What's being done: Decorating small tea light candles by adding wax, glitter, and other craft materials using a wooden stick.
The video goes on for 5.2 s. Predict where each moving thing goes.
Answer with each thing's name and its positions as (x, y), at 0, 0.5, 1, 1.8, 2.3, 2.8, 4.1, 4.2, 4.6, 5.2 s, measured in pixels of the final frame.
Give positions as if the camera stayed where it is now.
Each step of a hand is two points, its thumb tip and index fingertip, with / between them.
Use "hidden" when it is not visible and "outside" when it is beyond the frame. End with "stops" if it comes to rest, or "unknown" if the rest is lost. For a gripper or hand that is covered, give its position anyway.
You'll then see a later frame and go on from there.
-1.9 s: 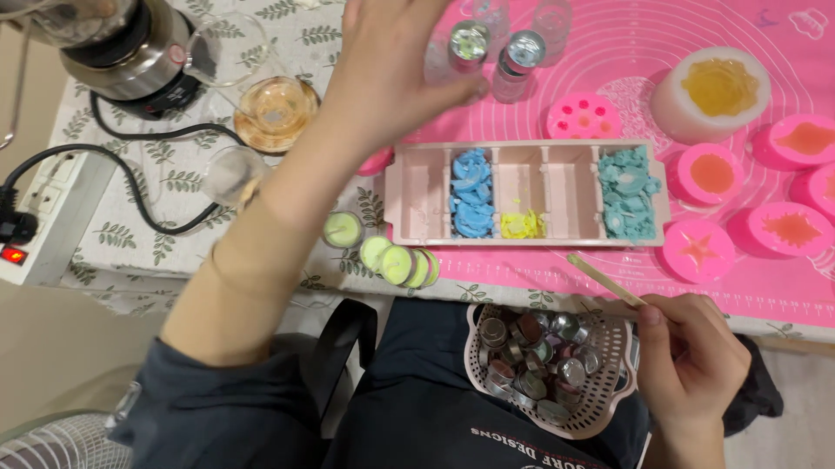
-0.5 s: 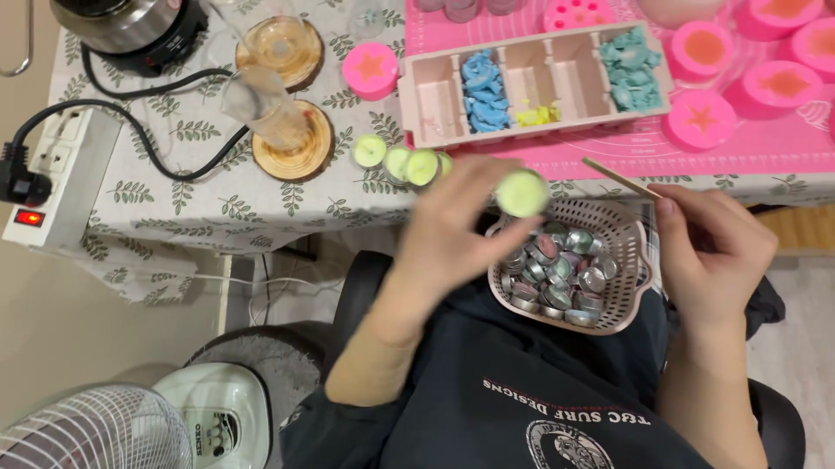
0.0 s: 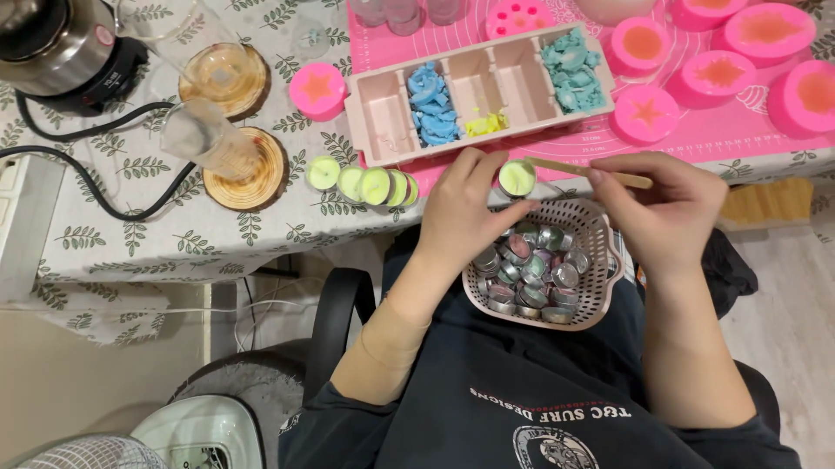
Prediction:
flat wooden stick: (587, 172) (564, 164) (551, 165) (563, 153) (575, 149) (573, 142) hidden hidden (534, 151) (532, 158)
right hand: (599, 173)/(608, 162) (566, 151)/(565, 152) (552, 153)/(550, 151) (580, 129)/(570, 147) (597, 127)/(578, 145) (592, 120)/(569, 143) (560, 189)/(570, 175) (557, 181)/(566, 170) (551, 154)/(547, 148) (541, 160)/(544, 154)

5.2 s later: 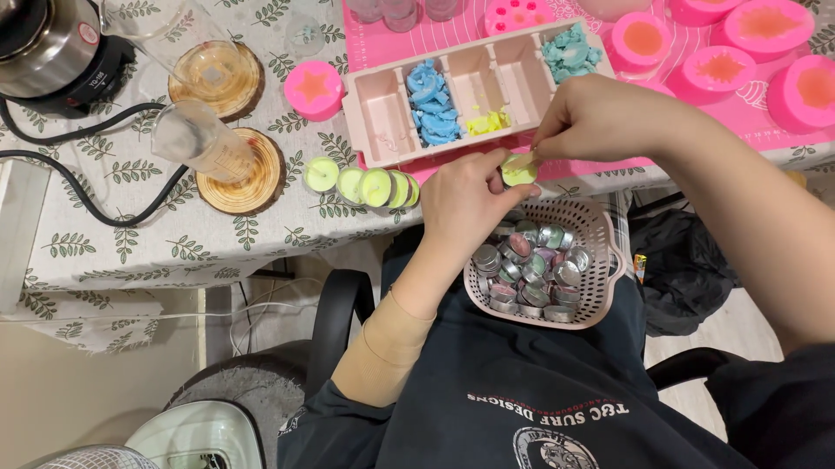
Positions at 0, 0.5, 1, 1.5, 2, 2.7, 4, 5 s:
flat wooden stick: (532, 158) (553, 161) (548, 162) (539, 175) (537, 170) hidden (545, 177) (533, 172)
left hand: (537, 196)/(513, 162) (515, 194)/(497, 153) (514, 190)/(500, 183) (528, 201)/(511, 159) (528, 200)/(512, 160) (526, 200)/(512, 161) (528, 198)/(503, 162) (523, 204)/(499, 166)
right hand: (542, 160)/(544, 154) (568, 172)/(558, 161) (562, 174)/(558, 168) (556, 185)/(565, 178) (568, 177)/(572, 171) (557, 180)/(567, 176) (565, 186)/(571, 180) (550, 173)/(546, 177)

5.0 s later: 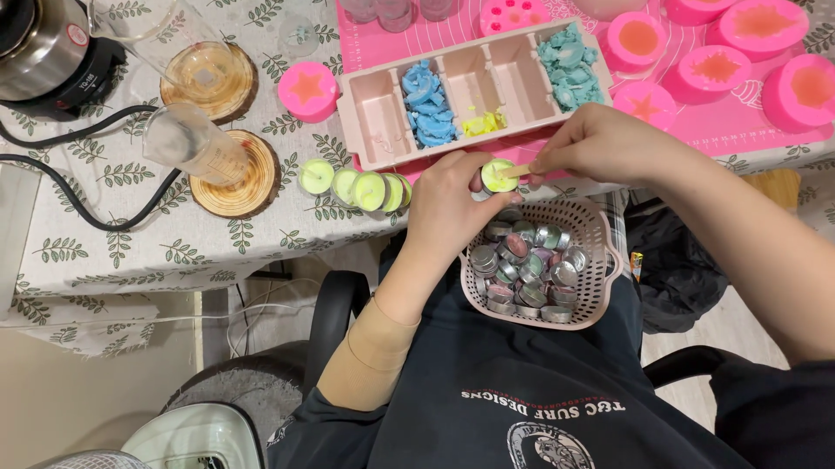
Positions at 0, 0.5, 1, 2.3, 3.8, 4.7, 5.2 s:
flat wooden stick: (524, 169) (519, 170) (518, 174) (533, 177) (515, 171) (508, 168) (504, 167)
yellow-green tea light candle: (369, 190) (369, 190) (369, 201) (336, 201) stops
yellow-green tea light candle: (390, 191) (390, 191) (388, 205) (369, 184) stops
left hand: (514, 202)/(490, 164) (524, 205)/(477, 167) (512, 207)/(483, 160) (509, 254)/(505, 219) (492, 208)/(493, 148) (511, 207)/(487, 171) (513, 208)/(482, 170)
right hand: (542, 171)/(538, 175) (538, 186)/(550, 178) (558, 175)/(550, 168) (555, 186)/(555, 173) (533, 184)/(539, 171) (537, 184)/(518, 171) (518, 175)/(515, 168)

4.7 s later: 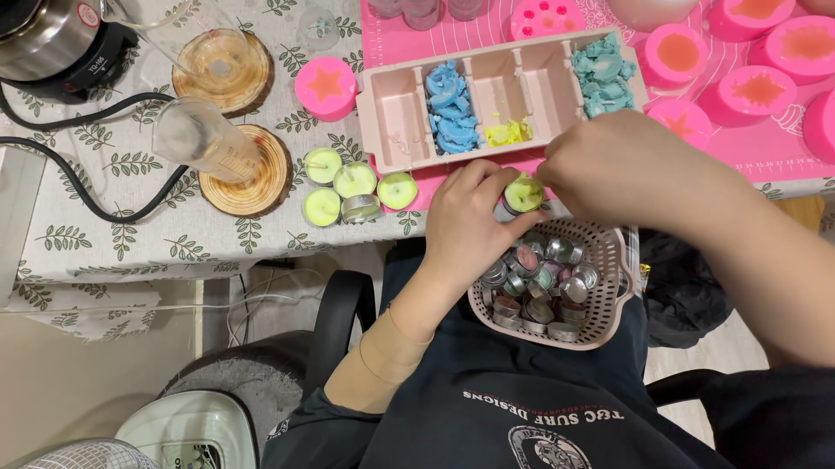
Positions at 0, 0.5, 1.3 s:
yellow-green tea light candle: (523, 195) (520, 195) (519, 107)
flat wooden stick: (540, 177) (537, 175) (556, 88)
left hand: (540, 218)/(517, 178) (542, 219)/(512, 177) (515, 131)/(516, 80)
right hand: (570, 196)/(551, 180) (551, 186)/(548, 177) (600, 111)/(570, 88)

